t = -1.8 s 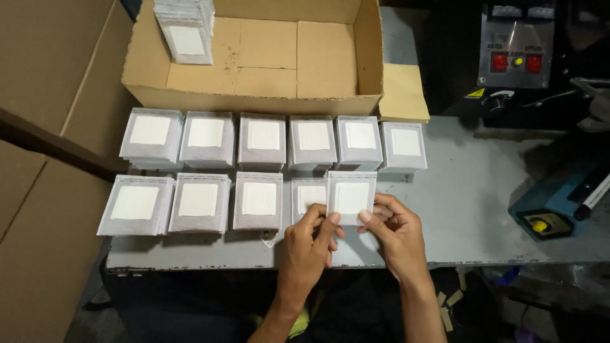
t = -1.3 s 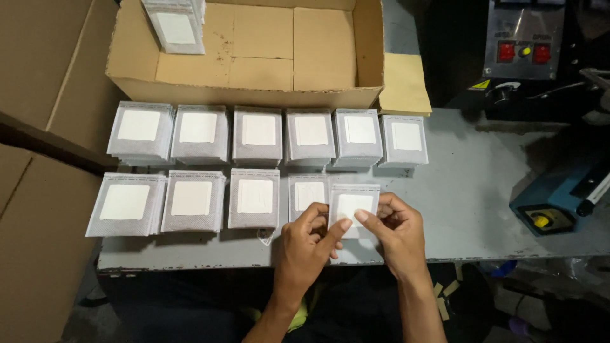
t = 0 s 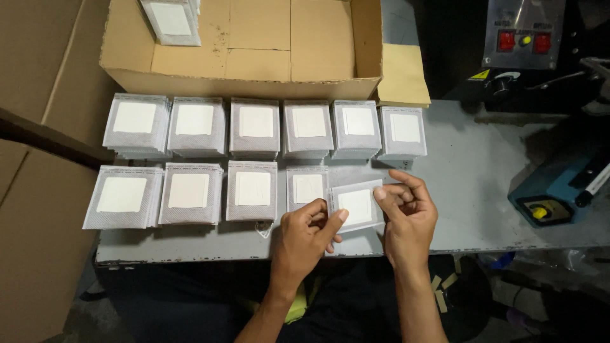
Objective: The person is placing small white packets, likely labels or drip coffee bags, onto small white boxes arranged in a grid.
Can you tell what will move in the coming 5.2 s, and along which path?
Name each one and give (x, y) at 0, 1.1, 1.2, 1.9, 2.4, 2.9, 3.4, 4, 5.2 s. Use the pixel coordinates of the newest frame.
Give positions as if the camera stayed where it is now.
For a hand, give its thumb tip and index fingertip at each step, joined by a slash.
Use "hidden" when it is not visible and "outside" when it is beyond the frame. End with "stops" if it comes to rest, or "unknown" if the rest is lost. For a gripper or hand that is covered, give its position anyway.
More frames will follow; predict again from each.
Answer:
white drip coffee packet: (356, 207) (346, 207) (344, 210) (346, 205) (349, 199) (355, 198) (351, 190) (316, 190) (310, 191)
left hand: (347, 212)/(330, 234) (340, 208)/(333, 204) (343, 214)/(327, 199) (350, 228)/(312, 172) (341, 223)/(306, 174) (330, 218)/(308, 184) (301, 242)/(296, 240) (291, 247)/(289, 241) (296, 244)/(292, 238)
right hand: (378, 190)/(392, 173) (365, 200)/(385, 171) (360, 203)/(380, 172) (369, 197)/(377, 191) (365, 202)/(375, 177) (366, 205)/(382, 180) (360, 195)/(368, 191) (318, 193)/(327, 185) (310, 197)/(321, 188)

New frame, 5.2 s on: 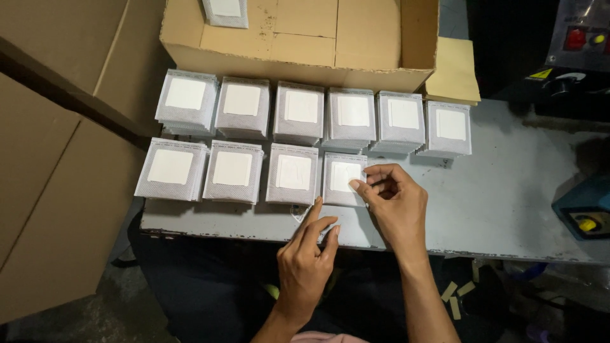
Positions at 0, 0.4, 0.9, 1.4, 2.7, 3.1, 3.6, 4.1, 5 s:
white drip coffee packet: (226, 10) (226, 10) (226, 10) (226, 10) (226, 10) (226, 10) (217, 1) outside (363, 171)
left hand: (336, 228)/(333, 221) (335, 229)/(333, 223) (330, 242)/(329, 240) (244, 212)/(252, 205) outside outside outside outside (365, 159)/(360, 174)
right hand: (352, 183)/(364, 175) (351, 183)/(362, 174) (364, 175)/(366, 177) (383, 175)/(377, 190) (319, 61)/(326, 56) (257, 3)/outside outside outside (388, 156)/(383, 155)

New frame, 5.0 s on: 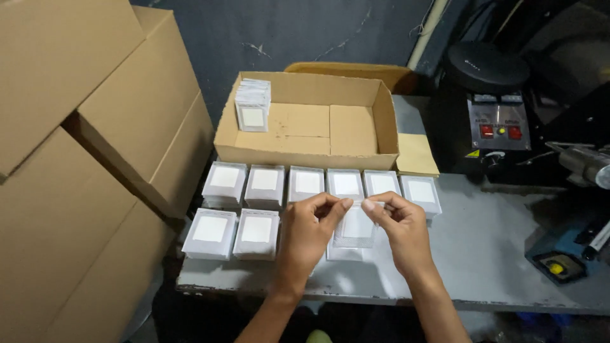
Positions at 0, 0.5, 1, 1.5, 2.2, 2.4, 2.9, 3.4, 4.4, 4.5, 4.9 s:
white drip coffee packet: (356, 224) (374, 226) (383, 242) (384, 246) (378, 245) (380, 249) (385, 249) (379, 242) (374, 239) (382, 248) (376, 257)
left hand: (349, 201)/(348, 212) (370, 230)/(360, 230) (372, 237)/(367, 243) (378, 246)/(371, 255) (380, 246)/(375, 243) (382, 248)/(376, 247) (373, 247)/(375, 253) (371, 245)/(369, 244) (374, 245)/(368, 243) (382, 255)/(375, 253) (370, 242)/(368, 245)
right hand: (366, 204)/(364, 204) (379, 233)/(374, 234) (385, 239)/(387, 240) (399, 233)/(390, 232) (391, 234)/(393, 230) (392, 233)/(399, 225) (400, 233)/(412, 225) (400, 232)/(412, 221) (391, 237)/(407, 222) (397, 237)/(410, 222) (385, 239)/(395, 223)

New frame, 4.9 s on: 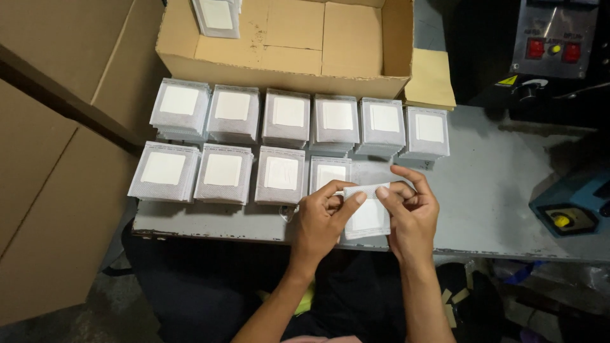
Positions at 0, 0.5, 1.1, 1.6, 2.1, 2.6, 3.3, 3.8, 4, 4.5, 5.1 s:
white drip coffee packet: (367, 211) (371, 210) (367, 205) (365, 193) (378, 187) (371, 196) (378, 176) (388, 175) (372, 174) (334, 181) (327, 181)
left hand: (362, 196)/(358, 197) (362, 196)/(360, 202) (356, 191)/(355, 197) (353, 189)/(345, 181) (358, 192)/(352, 179) (357, 198)/(343, 169) (353, 196)/(335, 173) (352, 204)/(335, 186) (337, 219)/(328, 210) (326, 221)/(320, 205) (328, 221)/(318, 203)
right hand: (380, 189)/(395, 170) (387, 186)/(406, 165) (386, 187)/(400, 167) (382, 186)/(398, 165) (384, 201)/(410, 171) (379, 205)/(398, 190) (375, 191)/(398, 164) (387, 189)/(409, 161) (377, 190)/(399, 165) (342, 187)/(359, 183) (335, 184)/(348, 184)

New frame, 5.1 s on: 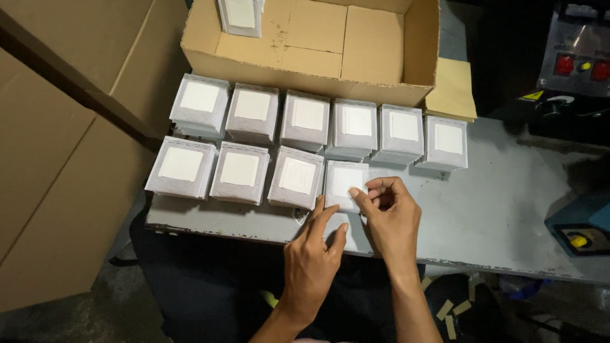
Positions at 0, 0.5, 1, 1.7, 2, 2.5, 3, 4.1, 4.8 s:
left hand: (344, 226)/(336, 207) (347, 227)/(338, 210) (305, 234)/(301, 229) (276, 233)/(260, 214) (281, 231)/(265, 210) (282, 231)/(266, 210) (262, 239)/(251, 224) (188, 3)/outside (183, 5)/outside
right hand: (353, 189)/(366, 190) (350, 192)/(363, 192) (327, 215)/(347, 185) (296, 216)/(309, 170) (297, 215)/(306, 170) (296, 217)/(309, 170) (366, 209)/(379, 187) (328, 60)/(333, 38) outside

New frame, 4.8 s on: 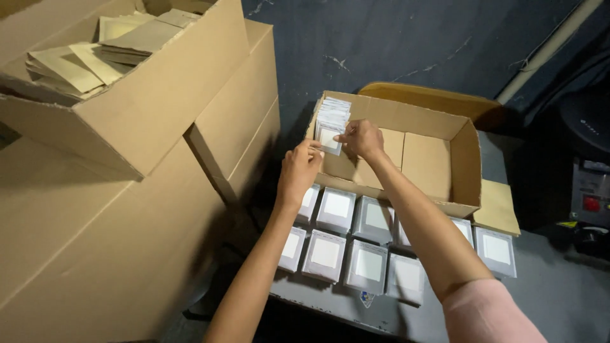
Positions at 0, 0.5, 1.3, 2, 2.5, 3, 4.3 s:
white drip coffee packet: (329, 139) (354, 159) (398, 273) (395, 272) (392, 258) (385, 264) (390, 278)
left hand: (318, 154)/(322, 148) (344, 156)/(330, 145) (394, 252)/(396, 263) (397, 258)/(387, 257) (399, 270)/(393, 270) (392, 263)/(387, 263) (391, 267)/(385, 274)
right hand: (337, 140)/(343, 138) (363, 159)/(368, 151) (402, 256)/(402, 250) (409, 262)/(413, 269) (407, 270)/(407, 258) (389, 283)/(396, 265) (405, 282)/(406, 271)

